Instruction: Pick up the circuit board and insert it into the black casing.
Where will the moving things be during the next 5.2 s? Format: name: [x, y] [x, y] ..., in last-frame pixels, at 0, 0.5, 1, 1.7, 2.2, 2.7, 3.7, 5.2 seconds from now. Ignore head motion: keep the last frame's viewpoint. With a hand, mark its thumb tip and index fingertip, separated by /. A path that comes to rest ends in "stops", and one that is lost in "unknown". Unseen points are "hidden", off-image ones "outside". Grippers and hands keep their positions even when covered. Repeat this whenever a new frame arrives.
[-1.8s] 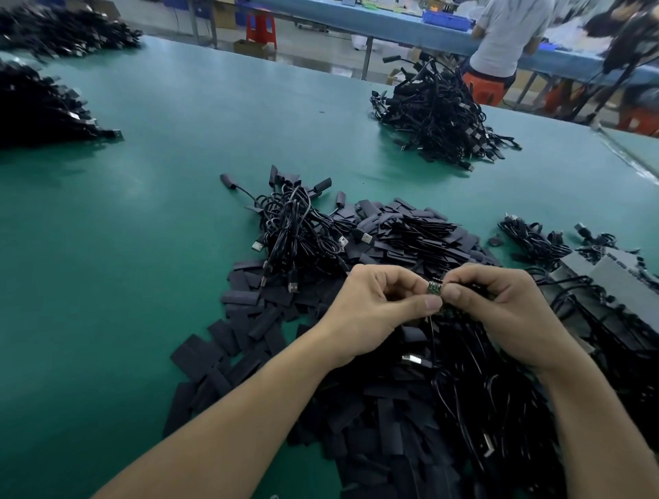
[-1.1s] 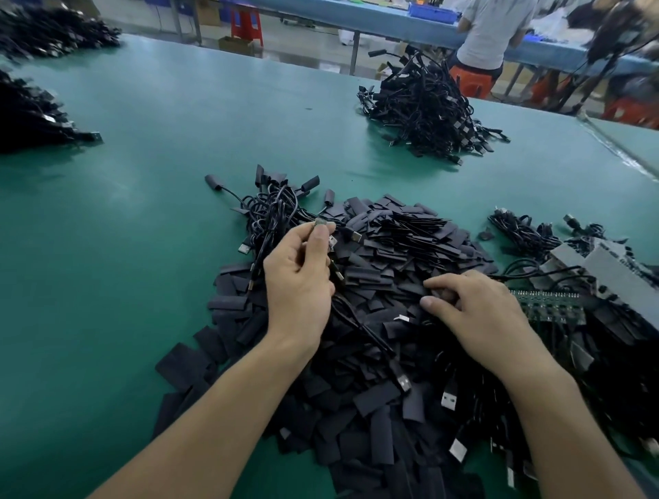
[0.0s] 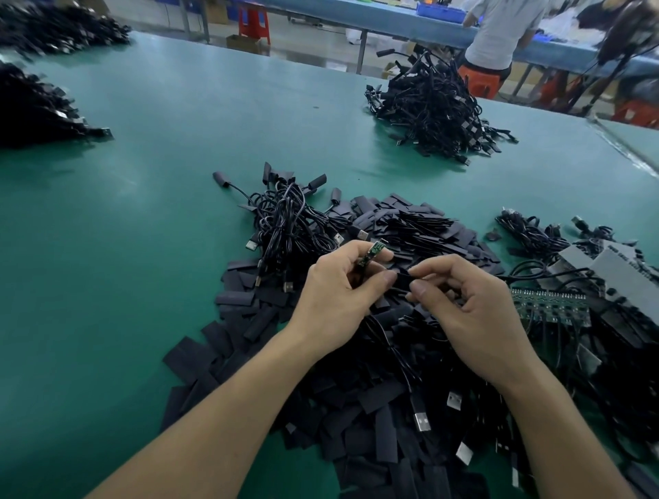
left hand: [392, 274]/[392, 258] [393, 278]/[391, 265] [392, 281]/[394, 260] [373, 250]/[396, 251] [384, 265]/[385, 274] [394, 273]/[390, 273] [396, 266]/[386, 284] [363, 252]/[382, 234]
right hand: [410, 287]/[409, 275] [395, 300]/[397, 267] [398, 291]/[402, 265] [430, 284]/[434, 263] [412, 297]/[414, 275] [418, 280]/[411, 276] [413, 286]/[423, 256] [427, 278]/[423, 278]

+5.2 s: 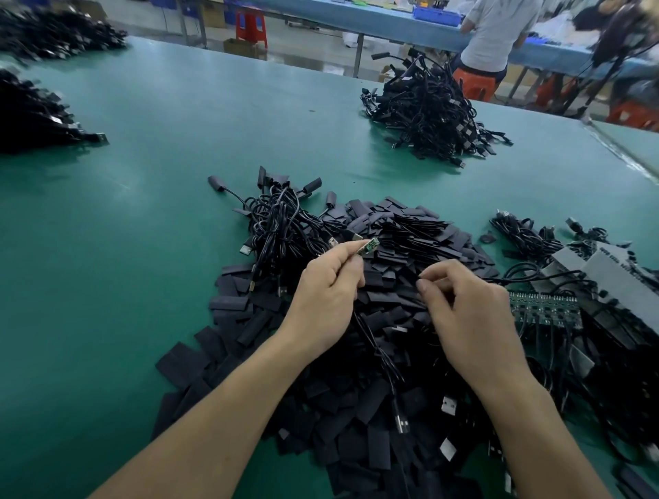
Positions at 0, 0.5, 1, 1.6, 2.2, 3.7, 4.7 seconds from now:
small green circuit board with black cable: [369, 247] [353, 225] [355, 234] [379, 243] [386, 255] [390, 282] [391, 293]
flat black casing: hidden hidden hidden [409, 274] [405, 285] [422, 285] [414, 295]
left hand: [356, 255]/[375, 238] [339, 237]/[359, 237] [349, 250]/[353, 228] [371, 259]/[375, 253] [385, 273]/[381, 264] [375, 275]/[387, 277] [378, 283]/[391, 282]
right hand: [421, 281]/[417, 281] [386, 310]/[390, 287] [385, 308]/[389, 282] [416, 273]/[423, 252] [385, 294]/[390, 266] [412, 297]/[416, 276] [402, 308]/[403, 282]

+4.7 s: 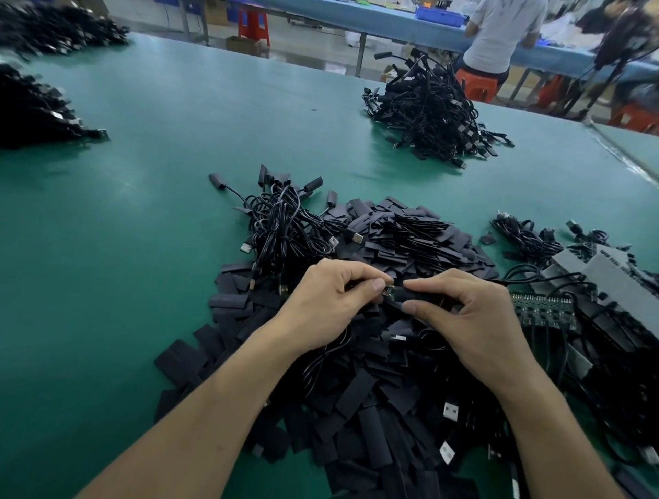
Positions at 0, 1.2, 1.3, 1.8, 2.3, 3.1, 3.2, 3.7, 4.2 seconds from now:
small green circuit board with black cable: [391, 293] [394, 287] [393, 282] [394, 280] [331, 192] hidden hidden hidden hidden
flat black casing: [414, 295] [407, 285] [404, 278] [402, 277] [334, 186] hidden hidden hidden hidden
small green circuit board with black cable: hidden hidden hidden hidden hidden [428, 288] [419, 290] [411, 293] [413, 293]
strip of green circuit boards with cables: [535, 311] [535, 311] [535, 311] [535, 311] [511, 303] [478, 291] [458, 289] [446, 295] [448, 296]
left hand: [378, 283]/[391, 282] [381, 287]/[380, 269] [379, 285]/[376, 268] [380, 286]/[376, 271] [327, 202]/[323, 234] [411, 297]/[414, 272] [418, 312]/[421, 289] [421, 307]/[410, 299] [418, 308]/[410, 302]
right hand: [402, 308]/[403, 283] [399, 296]/[405, 263] [408, 284]/[420, 261] [410, 283]/[418, 272] [461, 282]/[453, 269] [428, 289]/[433, 272] [415, 296]/[422, 274] [412, 296]/[414, 294] [415, 296]/[411, 300]

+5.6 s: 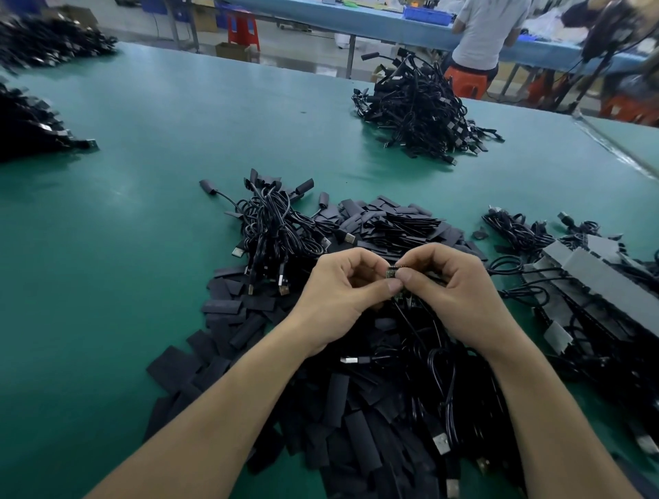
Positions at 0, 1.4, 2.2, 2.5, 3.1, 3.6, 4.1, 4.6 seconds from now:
small green circuit board with black cable: [392, 274] [350, 240] [327, 224] [337, 236] [340, 250] [352, 252] [358, 265] [366, 266]
flat black casing: hidden hidden hidden [403, 277] [388, 281] [414, 262] [385, 283] [402, 271]
strip of green circuit boards with cables: [427, 278] hidden hidden [487, 309] stops
left hand: [400, 287]/[392, 280] [359, 240]/[359, 246] [326, 229]/[335, 225] [330, 233]/[341, 244] [338, 258]/[347, 240] [344, 248]/[342, 261] [367, 271]/[360, 264] [356, 253]/[358, 271]
right hand: [394, 275]/[396, 270] [418, 269]/[421, 278] [404, 278]/[407, 271] [386, 277]/[390, 254] [377, 285]/[373, 258] [404, 262]/[403, 263] [370, 291]/[370, 265] [382, 280]/[392, 255]

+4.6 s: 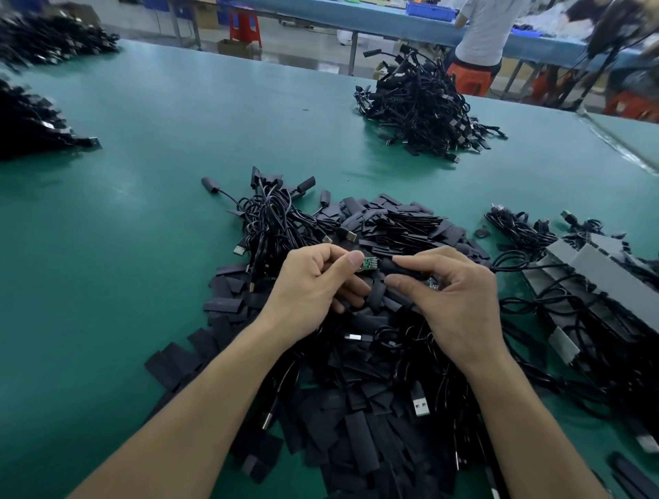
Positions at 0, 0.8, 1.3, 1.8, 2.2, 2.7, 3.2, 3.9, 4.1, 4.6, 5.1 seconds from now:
small green circuit board with black cable: [368, 264] [367, 273] [369, 274] [369, 278] [368, 278] [370, 280] [372, 275] [368, 286] [371, 288] [376, 285] [369, 280]
flat black casing: [404, 270] [400, 281] [400, 280] [399, 283] [398, 283] [390, 289] [402, 277] [392, 288] [395, 290] [388, 284] [377, 276]
left hand: [357, 252]/[359, 270] [359, 256]/[356, 282] [361, 258]/[356, 284] [361, 259]/[359, 284] [362, 260]/[360, 284] [368, 268]/[370, 286] [360, 280]/[361, 279] [362, 289]/[361, 276] [362, 293]/[356, 276] [362, 288]/[354, 277] [357, 286]/[350, 277]
right hand: [384, 278]/[393, 253] [381, 292]/[387, 269] [383, 292]/[387, 268] [382, 295]/[385, 271] [379, 294]/[382, 268] [376, 294]/[376, 269] [386, 289]/[394, 260] [377, 298]/[380, 275] [379, 296]/[380, 280] [378, 293]/[384, 262] [381, 287]/[386, 261]

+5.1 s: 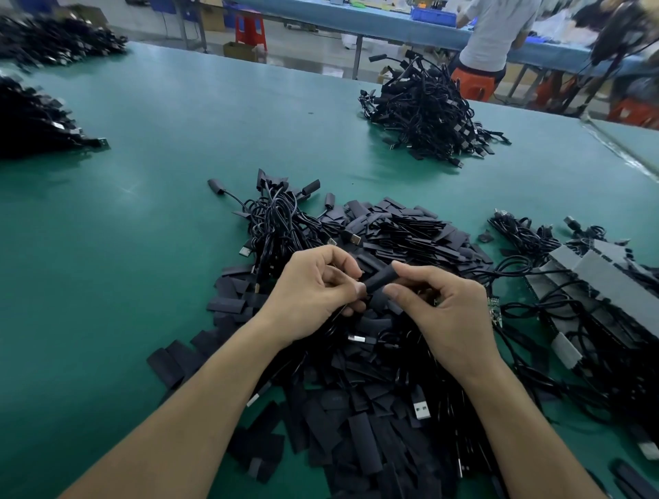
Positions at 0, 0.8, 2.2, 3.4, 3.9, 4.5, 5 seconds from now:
small green circuit board with black cable: [374, 283] [322, 185] hidden hidden hidden hidden hidden
flat black casing: [381, 279] [328, 182] hidden hidden hidden hidden hidden
small green circuit board with black cable: hidden hidden [522, 221] [377, 260] [374, 261] [381, 271] [380, 283]
flat black casing: hidden hidden hidden hidden [430, 279] [414, 278] [413, 286]
strip of green circuit boards with cables: [493, 312] [439, 292] [456, 304] hidden hidden hidden hidden
left hand: [361, 288]/[354, 280] [324, 208]/[328, 224] [412, 314]/[406, 267] [355, 239]/[345, 283] [365, 269]/[362, 271] [365, 275]/[365, 277] [363, 281]/[369, 277]
right hand: [385, 289]/[390, 264] [447, 278]/[439, 267] [490, 228]/[493, 231] [436, 272]/[427, 276] [418, 279]/[423, 279] [400, 288]/[403, 261] [393, 297]/[402, 268]

